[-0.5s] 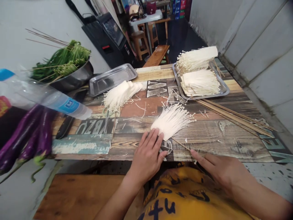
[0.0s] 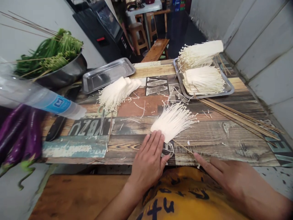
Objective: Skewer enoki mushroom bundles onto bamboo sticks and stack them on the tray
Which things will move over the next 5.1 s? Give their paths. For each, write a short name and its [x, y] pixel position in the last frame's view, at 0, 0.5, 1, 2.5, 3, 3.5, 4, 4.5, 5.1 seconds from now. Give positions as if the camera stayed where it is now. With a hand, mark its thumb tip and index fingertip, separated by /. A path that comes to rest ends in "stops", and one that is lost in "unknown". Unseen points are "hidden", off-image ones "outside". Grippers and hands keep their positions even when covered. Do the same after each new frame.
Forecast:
enoki mushroom bundle: [172, 123] [172, 122] [171, 122] hidden hidden [171, 121] [172, 109] [175, 105] [209, 60]
bamboo skewer: [184, 147] [182, 146] [180, 145] [185, 149] [184, 147] [181, 145] [186, 124] [204, 112] [235, 95]
right hand: [219, 173]/[195, 155] [214, 168]/[191, 153] [206, 164]/[187, 152] [216, 174]/[198, 158] [213, 170]/[195, 154] [206, 160]/[190, 149] [210, 142]/[195, 132] [222, 128]/[206, 124] [272, 99]/[239, 100]

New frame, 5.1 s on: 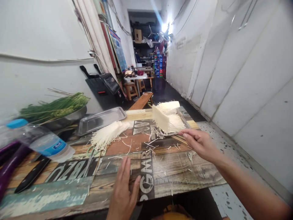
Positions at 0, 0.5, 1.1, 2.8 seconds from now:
enoki mushroom bundle: [161, 119] [171, 104] [179, 99] [176, 119]
bamboo skewer: [174, 134] [184, 108] [190, 101] hidden
left hand: [137, 175]/[130, 158] [139, 168]/[133, 152] [139, 169]/[134, 153] [164, 112]/[164, 114]
right hand: [184, 135]/[178, 136] [190, 116]/[187, 116] [194, 107]/[193, 107] [207, 157]/[206, 151]

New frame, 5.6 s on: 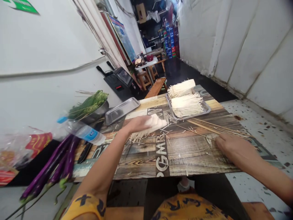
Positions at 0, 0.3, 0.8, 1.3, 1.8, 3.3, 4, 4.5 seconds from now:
enoki mushroom bundle: [146, 125] [145, 127] [129, 117] [165, 146] [185, 143] [183, 140] stops
bamboo skewer: hidden [198, 133] [200, 143] [208, 149] [215, 154] [209, 170] [207, 167] [206, 165]
left hand: [152, 127]/[152, 118] [148, 123]/[152, 118] [130, 110]/[133, 108] [168, 139]/[170, 141] [186, 131]/[189, 127] [186, 146]/[181, 132] stops
right hand: [222, 142]/[221, 148] [219, 143]/[221, 147] [215, 151]/[217, 153] [239, 168]/[230, 159] [246, 180]/[241, 179] [247, 217]/[229, 188] [241, 210]/[221, 184] [239, 208]/[219, 183]

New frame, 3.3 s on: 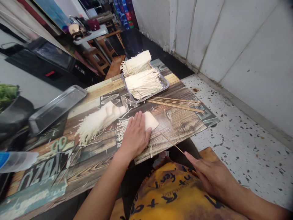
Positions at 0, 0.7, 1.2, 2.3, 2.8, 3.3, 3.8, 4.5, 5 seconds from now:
bamboo skewer: [171, 142] [169, 141] [168, 140] [165, 139] [164, 139] [164, 139] stops
left hand: [150, 128]/[143, 115] [150, 128]/[145, 115] [151, 128]/[145, 115] [151, 128]/[145, 115] [150, 128]/[145, 114] [157, 134]/[149, 119] [157, 135]/[149, 119] [157, 135]/[150, 119] [154, 131]/[145, 115]
right hand: [199, 167]/[185, 153] [194, 165]/[180, 151] [193, 164]/[179, 151] [187, 159]/[175, 148] [184, 159]/[174, 148] [186, 161]/[173, 147] [185, 162]/[171, 143] [178, 159]/[167, 144] [181, 158]/[169, 144]

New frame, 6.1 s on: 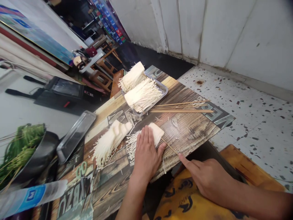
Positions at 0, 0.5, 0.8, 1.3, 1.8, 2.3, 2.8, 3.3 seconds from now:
enoki mushroom bundle: [146, 137] [146, 137] [146, 137] [146, 137] [146, 138] [145, 138] [112, 143] [95, 157]
bamboo skewer: [170, 147] [170, 147] [169, 147] [167, 146] [166, 145] [162, 140] [121, 174] [112, 174]
right hand: [195, 171]/[179, 156] [194, 177]/[176, 156] [192, 176]/[175, 156] [188, 174]/[171, 155] [186, 167]/[170, 152] [175, 155]/[165, 142] [148, 187]/[130, 176] [140, 189]/[121, 180]

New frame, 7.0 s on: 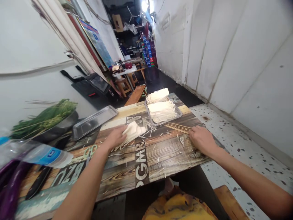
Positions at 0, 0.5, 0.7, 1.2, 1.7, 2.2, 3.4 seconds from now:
enoki mushroom bundle: [129, 131] [102, 132] [101, 133] [151, 148] [153, 146] [154, 147] hidden
bamboo skewer: hidden hidden hidden [182, 147] [180, 163] stops
left hand: [128, 134]/[130, 128] [103, 125]/[105, 126] [101, 128]/[104, 127] [156, 143]/[157, 140] [159, 155]/[157, 137] [161, 154]/[157, 139] unknown
right hand: [192, 134]/[192, 137] [194, 132]/[192, 136] [194, 131]/[195, 136] [197, 154]/[194, 154] [199, 180]/[190, 174] [204, 192]/[192, 178] [204, 192]/[191, 176]

